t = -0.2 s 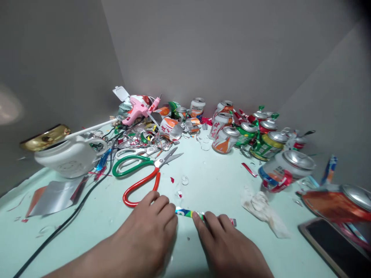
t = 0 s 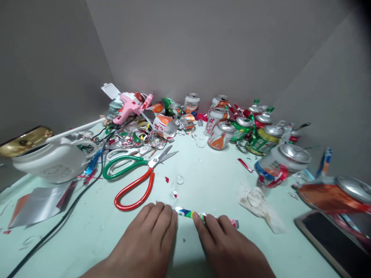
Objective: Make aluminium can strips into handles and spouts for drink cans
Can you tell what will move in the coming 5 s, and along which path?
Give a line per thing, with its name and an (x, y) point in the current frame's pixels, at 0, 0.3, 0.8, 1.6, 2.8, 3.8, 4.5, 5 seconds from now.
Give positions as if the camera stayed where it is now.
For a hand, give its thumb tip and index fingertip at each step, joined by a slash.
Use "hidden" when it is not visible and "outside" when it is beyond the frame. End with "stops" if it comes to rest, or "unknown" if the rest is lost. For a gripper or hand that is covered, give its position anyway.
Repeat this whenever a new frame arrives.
colourful aluminium can strip: (190, 214) (192, 215) (194, 216) (194, 216) (200, 213) (180, 147) (183, 143) (182, 144)
left hand: (167, 229)/(177, 217) (170, 238)/(177, 217) (168, 242)/(173, 219) (174, 232)/(181, 213) (175, 203)/(169, 177) (193, 161)/(181, 167) (205, 171)/(188, 175) (199, 164)/(184, 171)
right hand: (207, 228)/(196, 215) (204, 232)/(195, 217) (218, 242)/(201, 220) (207, 237)/(197, 219) (232, 232)/(233, 231) (184, 178)/(186, 193) (189, 180)/(197, 186) (188, 187)/(199, 195)

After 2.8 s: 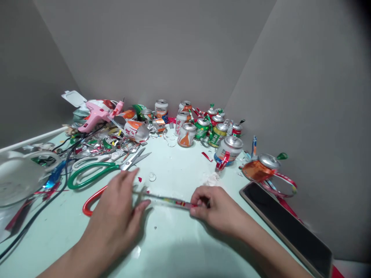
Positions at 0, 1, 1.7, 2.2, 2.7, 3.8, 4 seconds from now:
colourful aluminium can strip: (165, 201) (142, 147) (145, 143) (143, 144) (145, 154) (155, 147) (163, 152)
left hand: (142, 197)/(137, 175) (154, 157)/(144, 163) (163, 163)/(151, 170) (158, 158)/(147, 166) (151, 150)/(141, 159) unknown
right hand: (192, 210)/(193, 210) (146, 172)/(152, 186) (152, 173)/(160, 178) (150, 179)/(161, 185) (150, 174)/(162, 180) (160, 154)/(162, 152) (158, 150)/(160, 153)

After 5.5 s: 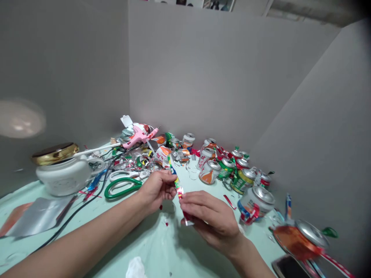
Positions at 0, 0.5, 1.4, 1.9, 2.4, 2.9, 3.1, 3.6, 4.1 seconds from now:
colourful aluminium can strip: (178, 188) (190, 205) (190, 209) (190, 208) (195, 213) (193, 215) stops
orange can teapot with loop handle: (300, 242) (300, 242) (300, 242) (300, 242) (300, 242) (300, 242) (300, 236) (283, 207) (279, 202)
right hand: (188, 220)/(179, 213) (194, 250)/(184, 249) (194, 252)/(187, 258) (194, 247)/(187, 251) (182, 252)/(186, 251) outside outside (302, 235)/(301, 240) (310, 259)/(301, 250)

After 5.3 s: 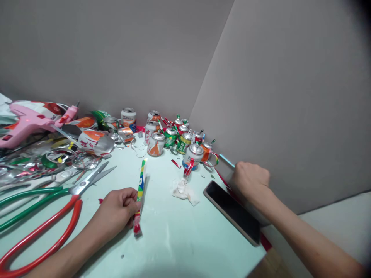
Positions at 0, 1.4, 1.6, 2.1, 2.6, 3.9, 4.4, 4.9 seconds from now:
colourful aluminium can strip: (140, 196) (133, 194) (139, 195) (140, 196) (152, 211) (129, 194) (116, 199) (106, 207)
light blue pencil: (231, 164) (138, 217) (139, 223) (133, 231) hidden (136, 235) (133, 237) (127, 243)
left hand: (147, 206)/(138, 209) (119, 220)/(130, 222) (121, 241)/(124, 251) (117, 242)/(126, 248) (117, 244)/(121, 255) (110, 255)/(131, 240) (117, 247)/(131, 240) (111, 254)/(119, 258)
right hand: (243, 175)/(239, 176) (156, 214)/(153, 219) (158, 221)/(153, 226) (149, 229)/(137, 232) (143, 242)/(135, 239) (133, 237)/(135, 233) (133, 236)/(135, 242) (132, 239)/(133, 249)

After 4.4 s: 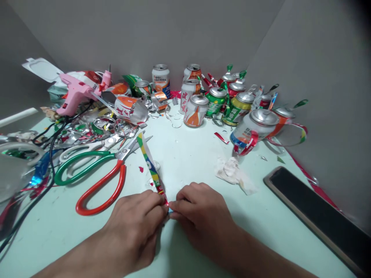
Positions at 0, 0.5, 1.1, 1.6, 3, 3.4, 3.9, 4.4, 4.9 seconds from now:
colourful aluminium can strip: (152, 170) (144, 176) (151, 170) (149, 173) (168, 174) (167, 175) (161, 170) (165, 170) (167, 167)
left hand: (157, 218)/(170, 215) (152, 222)/(160, 227) (147, 214)/(151, 222) (143, 220)/(150, 227) (157, 212)/(162, 221) (156, 211)/(163, 218) (165, 204)/(165, 213) (161, 208)/(169, 212) (162, 207)/(170, 201)
right hand: (172, 210)/(174, 216) (171, 213)/(173, 222) (171, 218)/(159, 222) (171, 213)/(166, 222) (179, 208)/(180, 216) (184, 214)/(178, 218) (184, 206)/(178, 210) (179, 201)/(177, 208) (182, 199)/(177, 203)

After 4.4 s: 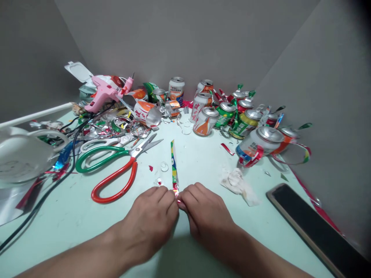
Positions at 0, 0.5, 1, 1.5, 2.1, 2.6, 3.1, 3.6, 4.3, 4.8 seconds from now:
colourful aluminium can strip: (174, 171) (176, 168) (178, 168) (177, 167) (172, 166) (168, 164) (166, 165) (168, 165) (170, 166) (170, 163)
left hand: (168, 205)/(174, 211) (168, 205)/(176, 201) (168, 201)/(176, 202) (166, 200)/(173, 196) (174, 193)/(173, 200) (171, 196)/(174, 197) (179, 202)/(176, 200) (165, 200)/(175, 194) (171, 194)/(174, 196) (162, 179)/(167, 172)
right hand: (185, 202)/(182, 208) (188, 199)/(183, 203) (185, 198)/(182, 201) (183, 194)/(182, 197) (181, 194)/(183, 197) (184, 189)/(182, 196) (188, 191)/(183, 196) (184, 187)/(179, 192) (183, 187)/(180, 191) (184, 183)/(182, 185)

